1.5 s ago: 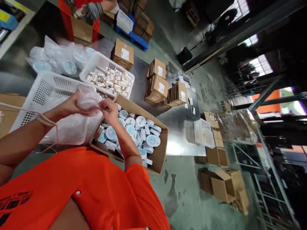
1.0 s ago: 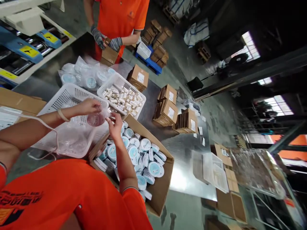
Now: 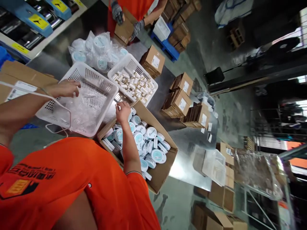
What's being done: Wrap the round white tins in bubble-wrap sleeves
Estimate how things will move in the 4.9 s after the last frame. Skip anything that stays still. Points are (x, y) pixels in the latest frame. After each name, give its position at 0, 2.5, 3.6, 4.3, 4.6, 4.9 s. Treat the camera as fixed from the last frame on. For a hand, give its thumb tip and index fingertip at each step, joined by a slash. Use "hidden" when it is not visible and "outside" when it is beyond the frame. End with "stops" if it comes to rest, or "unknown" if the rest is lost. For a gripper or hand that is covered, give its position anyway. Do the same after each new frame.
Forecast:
round white tin: hidden (129, 112) (107, 100) (85, 61) (68, 38) (59, 56)
bubble-wrap sleeve: (77, 101) (101, 107) (100, 108) (89, 60) (71, 38) (61, 55)
left hand: (77, 91)/(79, 92) (100, 105)/(101, 96) (100, 106)/(103, 96) (91, 71)/(91, 56) (74, 42)/(62, 22) (86, 68)/(83, 65)
right hand: (117, 105)/(115, 105) (121, 116)/(134, 111) (105, 105)/(113, 95) (115, 104)/(121, 96) (112, 109)/(115, 104) (112, 108)/(113, 105)

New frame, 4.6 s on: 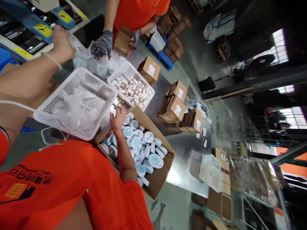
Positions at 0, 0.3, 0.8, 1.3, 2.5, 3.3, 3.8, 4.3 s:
round white tin: (72, 46) (62, 62) stops
bubble-wrap sleeve: (75, 46) (64, 61) stops
round white tin: hidden hidden hidden hidden hidden (141, 132) (128, 120) (110, 102)
bubble-wrap sleeve: hidden hidden (105, 96) (108, 106) (103, 116) (102, 112) (101, 109) (100, 113)
left hand: (78, 50)/(67, 32) (86, 74)/(84, 71) (99, 95)/(95, 91) (106, 99)/(102, 92) (102, 110)/(106, 106) unknown
right hand: (111, 113)/(113, 108) (111, 112)/(112, 109) (105, 109)/(118, 101) unknown

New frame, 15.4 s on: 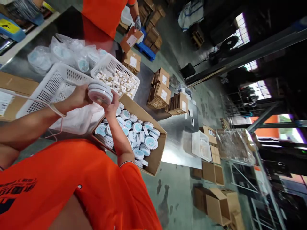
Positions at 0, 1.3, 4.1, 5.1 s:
round white tin: (100, 94) hidden (76, 45) (76, 45)
bubble-wrap sleeve: (92, 102) hidden (76, 43) (76, 43)
bubble-wrap sleeve: hidden hidden (85, 110) (88, 100)

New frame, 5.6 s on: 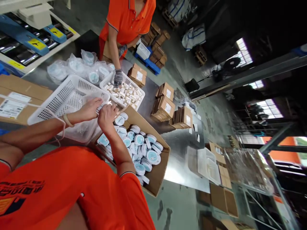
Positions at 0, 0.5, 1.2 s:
round white tin: (102, 109) (95, 57) (93, 60)
bubble-wrap sleeve: (100, 105) (97, 58) (92, 58)
left hand: (95, 112)/(102, 103) (96, 60)/(95, 52) (100, 101)/(94, 102)

